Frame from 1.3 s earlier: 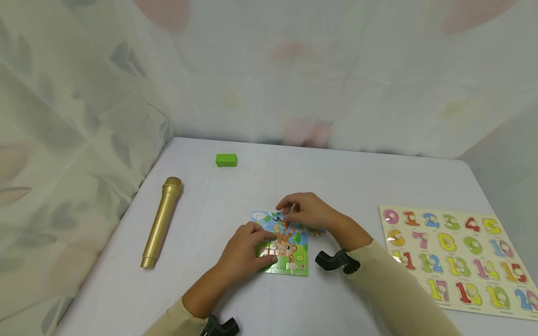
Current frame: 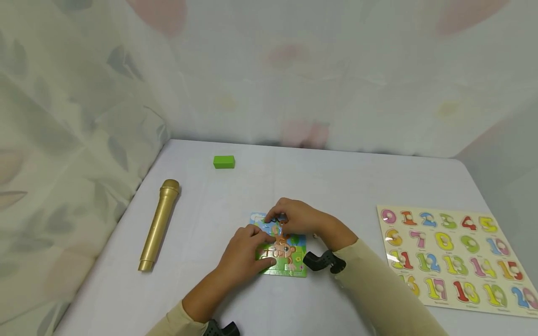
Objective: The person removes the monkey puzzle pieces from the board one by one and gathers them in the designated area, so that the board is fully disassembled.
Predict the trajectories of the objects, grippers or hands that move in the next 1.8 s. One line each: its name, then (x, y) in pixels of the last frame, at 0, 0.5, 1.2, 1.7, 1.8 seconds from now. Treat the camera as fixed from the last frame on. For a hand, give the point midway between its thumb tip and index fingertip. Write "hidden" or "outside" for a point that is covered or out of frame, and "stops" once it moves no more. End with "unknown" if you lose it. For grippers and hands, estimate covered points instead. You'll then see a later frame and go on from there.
right hand: (269, 228) (268, 224) (266, 221) (269, 217) (272, 217)

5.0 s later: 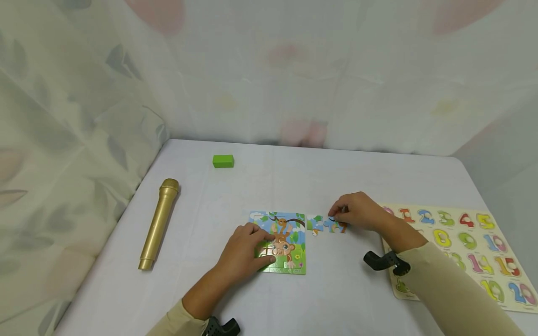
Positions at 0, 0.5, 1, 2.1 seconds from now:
right hand: (328, 219) (328, 219) (328, 219) (316, 212)

